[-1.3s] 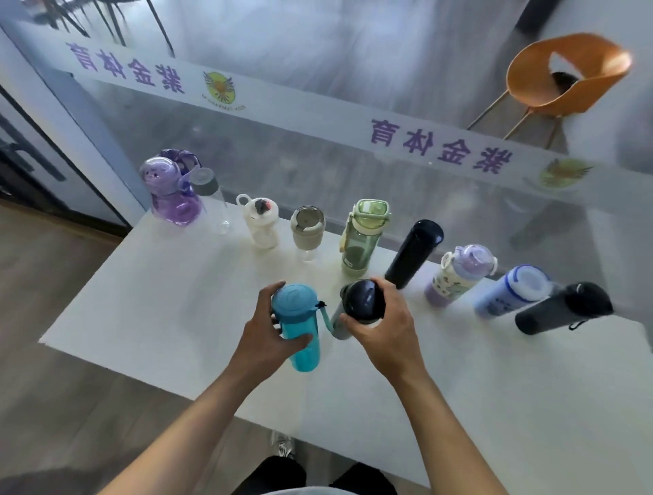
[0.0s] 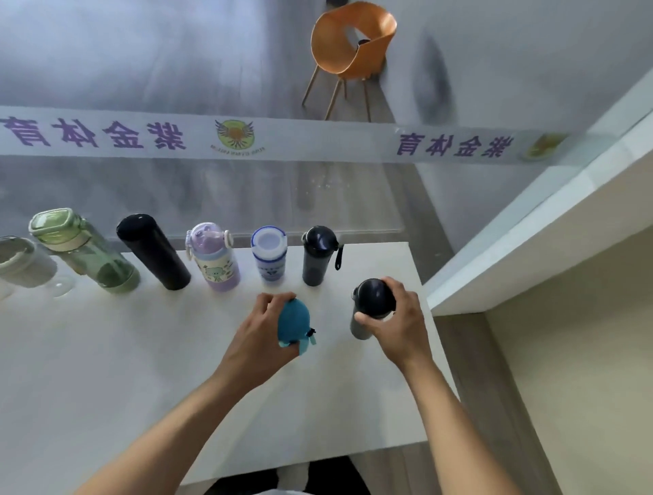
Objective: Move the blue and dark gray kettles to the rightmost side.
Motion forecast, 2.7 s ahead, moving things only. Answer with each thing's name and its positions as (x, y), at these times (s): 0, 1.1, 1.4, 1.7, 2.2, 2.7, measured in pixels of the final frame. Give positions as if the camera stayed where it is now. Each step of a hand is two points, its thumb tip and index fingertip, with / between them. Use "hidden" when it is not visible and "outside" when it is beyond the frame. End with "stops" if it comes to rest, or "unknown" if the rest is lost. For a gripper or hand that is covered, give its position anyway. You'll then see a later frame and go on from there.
teal blue bottle: (294, 325) (344, 303) (364, 294) (407, 294) (422, 261) (416, 256)
dark gray bottle with black lid: (370, 306) (373, 246) (378, 244) (378, 244) (377, 248) (377, 252)
left hand: (301, 343)/(295, 296) (351, 320)/(341, 278) (368, 313)/(362, 269) (419, 310)/(411, 264) (380, 253)/(381, 221) (378, 260)/(383, 232)
right hand: (357, 317)/(379, 281) (362, 258)/(374, 221) (392, 283)/(400, 248) (392, 321)/(400, 290) (414, 276)/(426, 254) (407, 270)/(419, 251)

